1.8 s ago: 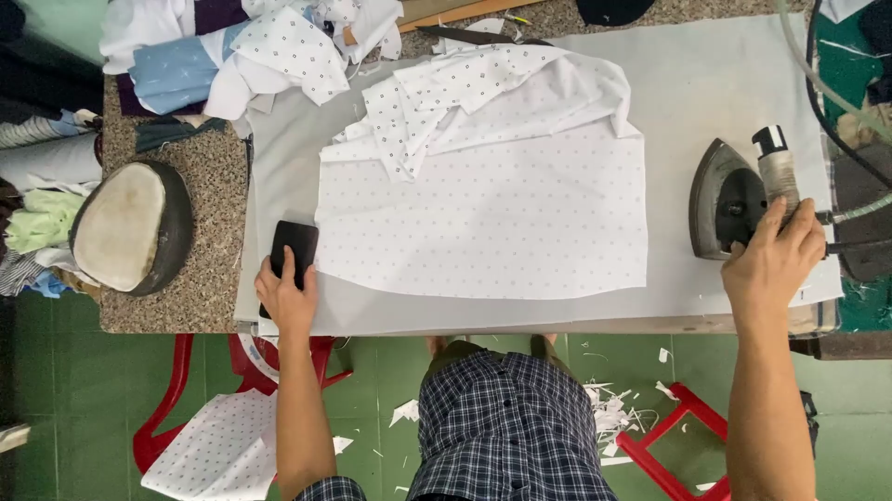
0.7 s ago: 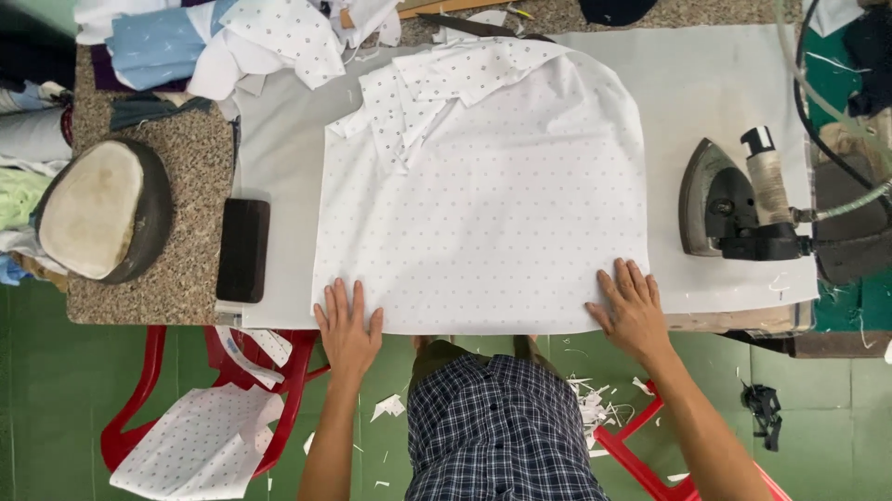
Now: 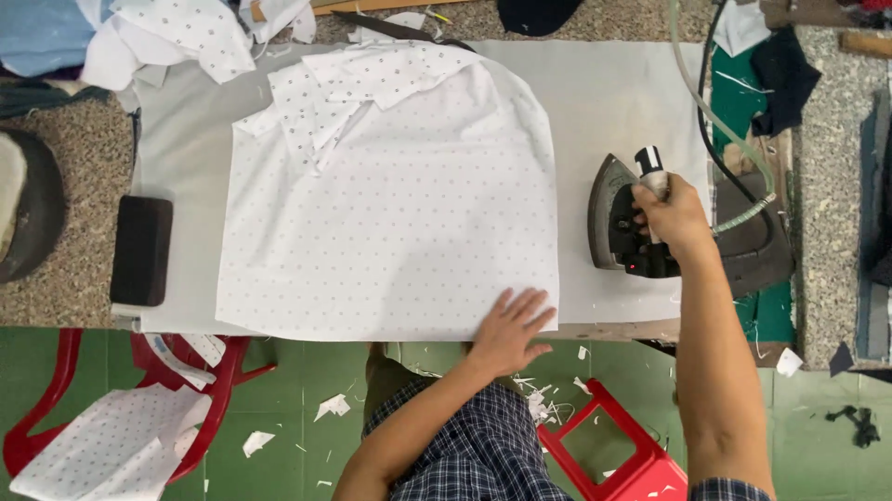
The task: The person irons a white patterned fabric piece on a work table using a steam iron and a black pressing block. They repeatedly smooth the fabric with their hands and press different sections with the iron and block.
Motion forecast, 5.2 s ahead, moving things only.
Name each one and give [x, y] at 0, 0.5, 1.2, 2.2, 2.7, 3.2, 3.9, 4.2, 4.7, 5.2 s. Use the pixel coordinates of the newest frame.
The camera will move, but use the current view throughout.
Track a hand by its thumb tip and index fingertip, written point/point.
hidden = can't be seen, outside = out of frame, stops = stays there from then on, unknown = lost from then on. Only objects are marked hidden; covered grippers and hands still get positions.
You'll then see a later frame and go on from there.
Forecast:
white patterned shirt panel: [390, 206] [390, 206] [390, 206] [390, 206] [390, 206] [380, 239] [402, 184] [402, 187] [394, 200] [391, 194]
steam iron: [641, 223] [452, 275] [375, 215] [634, 219] stops
left hand: [557, 349]/[557, 310] [288, 252]/[263, 228] [243, 262]/[223, 240] [249, 260]/[228, 239] [299, 246]/[275, 218] [312, 325]/[287, 301] [273, 127]/[236, 85] [301, 232]/[274, 198] [280, 288]/[256, 259] [302, 162]/[288, 136]
right hand: [633, 187]/[651, 180] [432, 283]/[440, 248] [354, 185]/[386, 193] [649, 182]/[676, 174] [487, 239]/[511, 207] [467, 324]/[479, 293] [469, 137]/[497, 88] [478, 251]/[500, 217] [490, 295]/[509, 269] [470, 162]/[486, 134]

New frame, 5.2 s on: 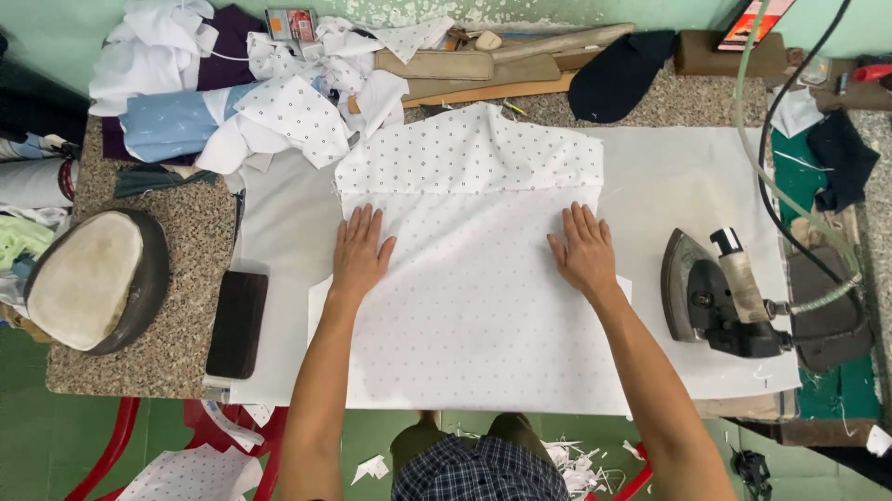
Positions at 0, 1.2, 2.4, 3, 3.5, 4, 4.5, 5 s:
steam iron: [716, 295] [716, 295] [566, 363] [325, 365] [324, 349] [295, 292] [280, 267] [262, 251]
black pressing block: [237, 324] [237, 324] [237, 324] [225, 326] [326, 431] [331, 353] [322, 346] [317, 345]
left hand: [394, 238]/[380, 212] [462, 340]/[445, 304] [356, 376]/[334, 353] [249, 339]/[207, 327] [337, 454]/[313, 422] [336, 373]/[327, 340] [337, 366]/[321, 333] [333, 364]/[319, 332]
right hand: [550, 236]/[564, 210] [616, 360]/[627, 340] [553, 348]/[569, 315] [294, 381]/[312, 347] [294, 367]/[309, 338] [264, 310]/[281, 287] [250, 287]/[264, 261] [230, 269]/[251, 246]

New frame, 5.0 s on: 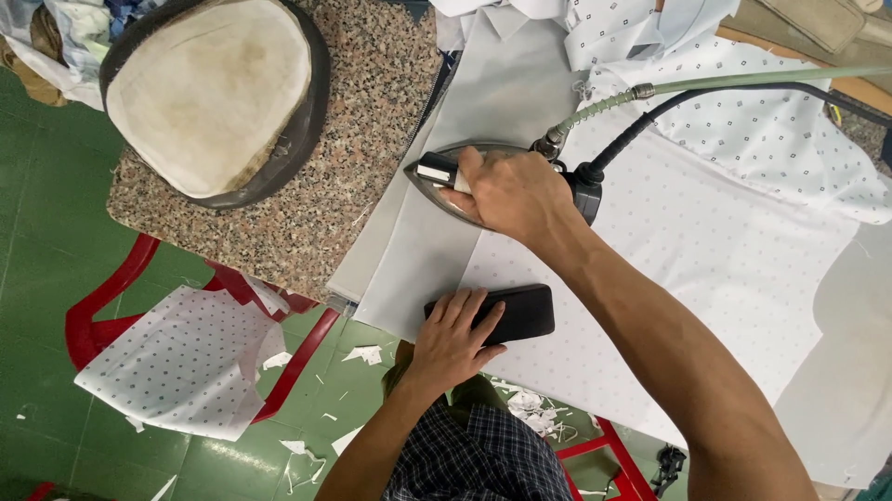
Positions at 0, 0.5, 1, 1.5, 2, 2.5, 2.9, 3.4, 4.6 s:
white patterned shirt panel: [676, 244] [676, 244] [676, 244] [676, 244] [676, 244] [676, 244] [676, 244] [676, 244] [641, 282]
steam iron: [499, 188] [493, 174] [603, 312] [736, 319] [794, 346] [860, 383] [863, 417] outside outside
black pressing block: [492, 316] [491, 317] [496, 300] [589, 224] [585, 233] [695, 365] [689, 378] [631, 331] [392, 247]
left hand: [506, 345]/[504, 305] [500, 342]/[510, 311] [500, 322]/[500, 286] [587, 243]/[600, 204] [582, 249]/[597, 212] [683, 383]/[708, 357] [680, 390]/[701, 366] [622, 350]/[638, 319] [530, 373]/[516, 328]
right hand: [447, 194]/[477, 170] [438, 164]/[470, 141] [573, 282]/[600, 293] [740, 286]/[752, 310] [810, 309]/[817, 332] [886, 350]/[889, 367] [884, 387]/[890, 399] [876, 434]/outside [655, 422]/[681, 396]

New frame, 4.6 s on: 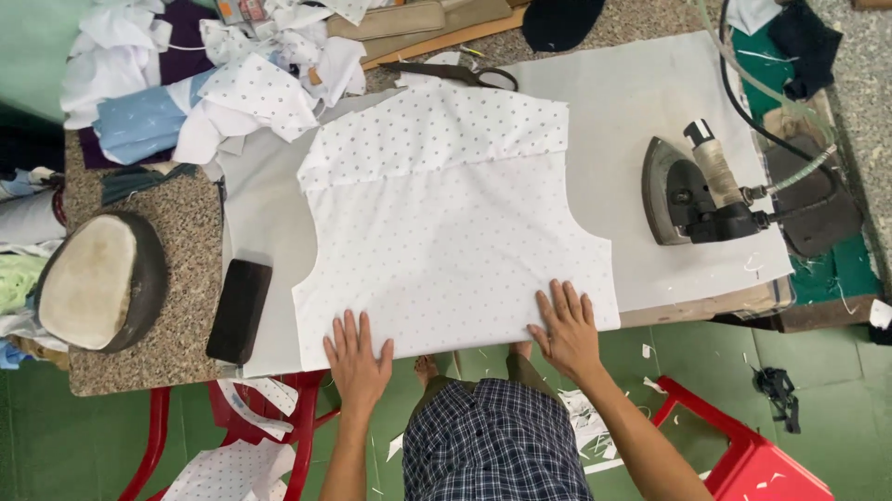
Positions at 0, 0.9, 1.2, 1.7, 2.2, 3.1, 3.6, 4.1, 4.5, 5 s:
steam iron: [700, 192] [696, 193] [678, 211] [417, 322] [303, 304] [294, 251] [285, 230] [351, 238] [477, 232] [583, 219]
black pressing block: [240, 310] [240, 310] [240, 310] [240, 310] [238, 376] [323, 322] [303, 312] [321, 315] [328, 251] [335, 247]
left hand: [391, 341]/[364, 315] [631, 344]/[622, 301] [465, 312]/[441, 282] [274, 303]/[229, 288] [258, 389]/[223, 366] [339, 334]/[331, 306] [332, 323]/[315, 295] [343, 330]/[329, 301] [348, 260]/[331, 232] [355, 258]/[336, 230]
right hand: [528, 324]/[537, 292] [691, 165]/[701, 165] [663, 187]/[679, 183] [396, 336]/[398, 304] [283, 323]/[291, 294] [273, 270]/[281, 245] [257, 251]/[277, 228] [316, 232]/[345, 226] [453, 212]/[479, 220] [566, 194]/[594, 202]

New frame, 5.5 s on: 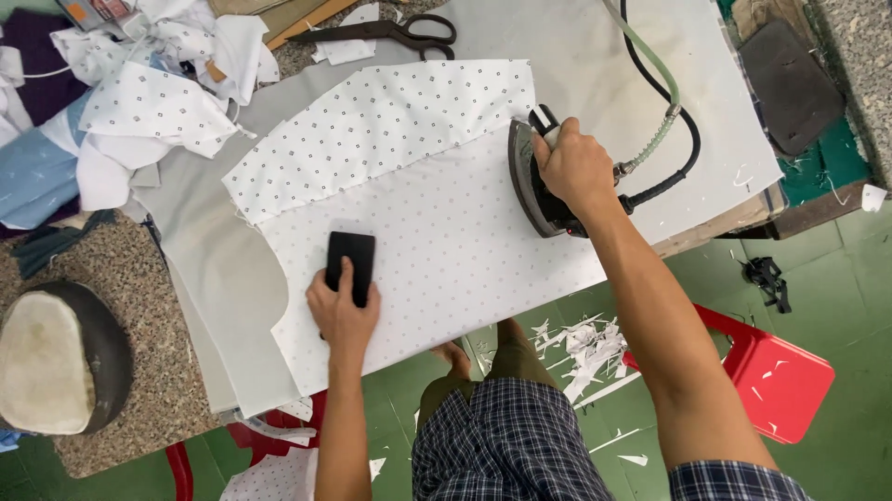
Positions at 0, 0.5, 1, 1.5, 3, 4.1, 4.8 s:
white patterned shirt panel: [411, 216] [411, 216] [411, 216] [411, 216] [417, 227] [429, 246] [424, 252]
steam iron: [555, 177] [592, 223] [618, 188] [643, 109] [651, 110] stops
black pressing block: [347, 278] [362, 279] [442, 260] [557, 218] [203, 342] stops
left hand: [371, 284]/[348, 257] [382, 284]/[361, 258] [456, 277]/[448, 246] [568, 238]/[567, 207] [376, 322]/[344, 299] [381, 183]/[371, 165] [460, 348]/[456, 343]
right hand: [535, 137]/[563, 146] [574, 197]/[606, 198] [598, 168]/[628, 164] [621, 66]/[661, 52] [490, 268]/[491, 236] [534, 237]/[537, 213] [658, 154]/[695, 107]

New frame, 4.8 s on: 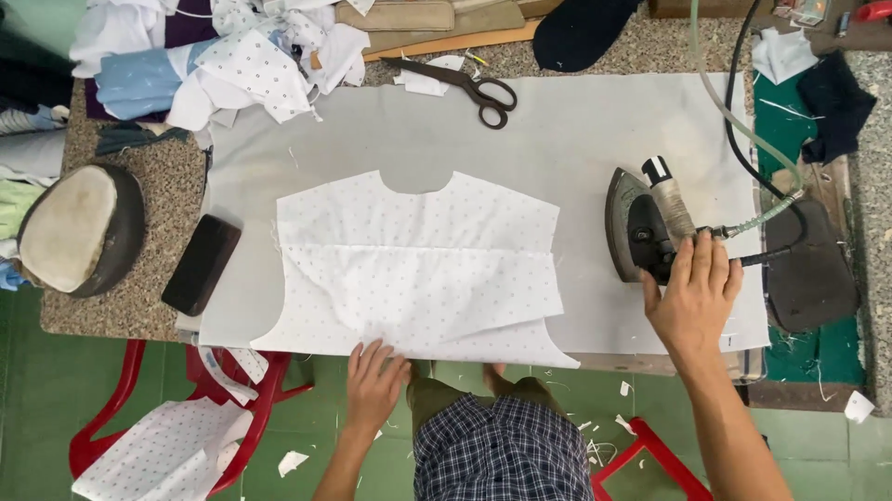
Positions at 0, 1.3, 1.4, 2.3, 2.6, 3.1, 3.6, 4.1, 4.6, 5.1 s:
steam iron: [658, 227] [593, 261] [539, 249] [506, 253] [464, 246] [385, 238] [364, 238] [360, 239] [359, 241] [378, 247]
black pressing block: [201, 264] [201, 264] [201, 264] [201, 264] [201, 264] [201, 264] [201, 264] [310, 320] [459, 286] [457, 285]
left hand: [405, 365]/[403, 359] [336, 291]/[326, 280] [332, 275]/[321, 263] [311, 257]/[300, 240] [310, 256]/[298, 240] [308, 254]/[300, 239] [247, 243]/[207, 225] [346, 331]/[304, 312] [447, 280]/[452, 294] [310, 258]/[299, 243]
right hand: [643, 269]/[688, 241] [572, 247]/[585, 214] [525, 246]/[531, 217] [485, 267]/[494, 235] [440, 259]/[452, 230] [358, 250]/[375, 224] [332, 245]/[350, 220] [328, 242]/[327, 218] [319, 244]/[315, 221] [345, 257]/[354, 230]

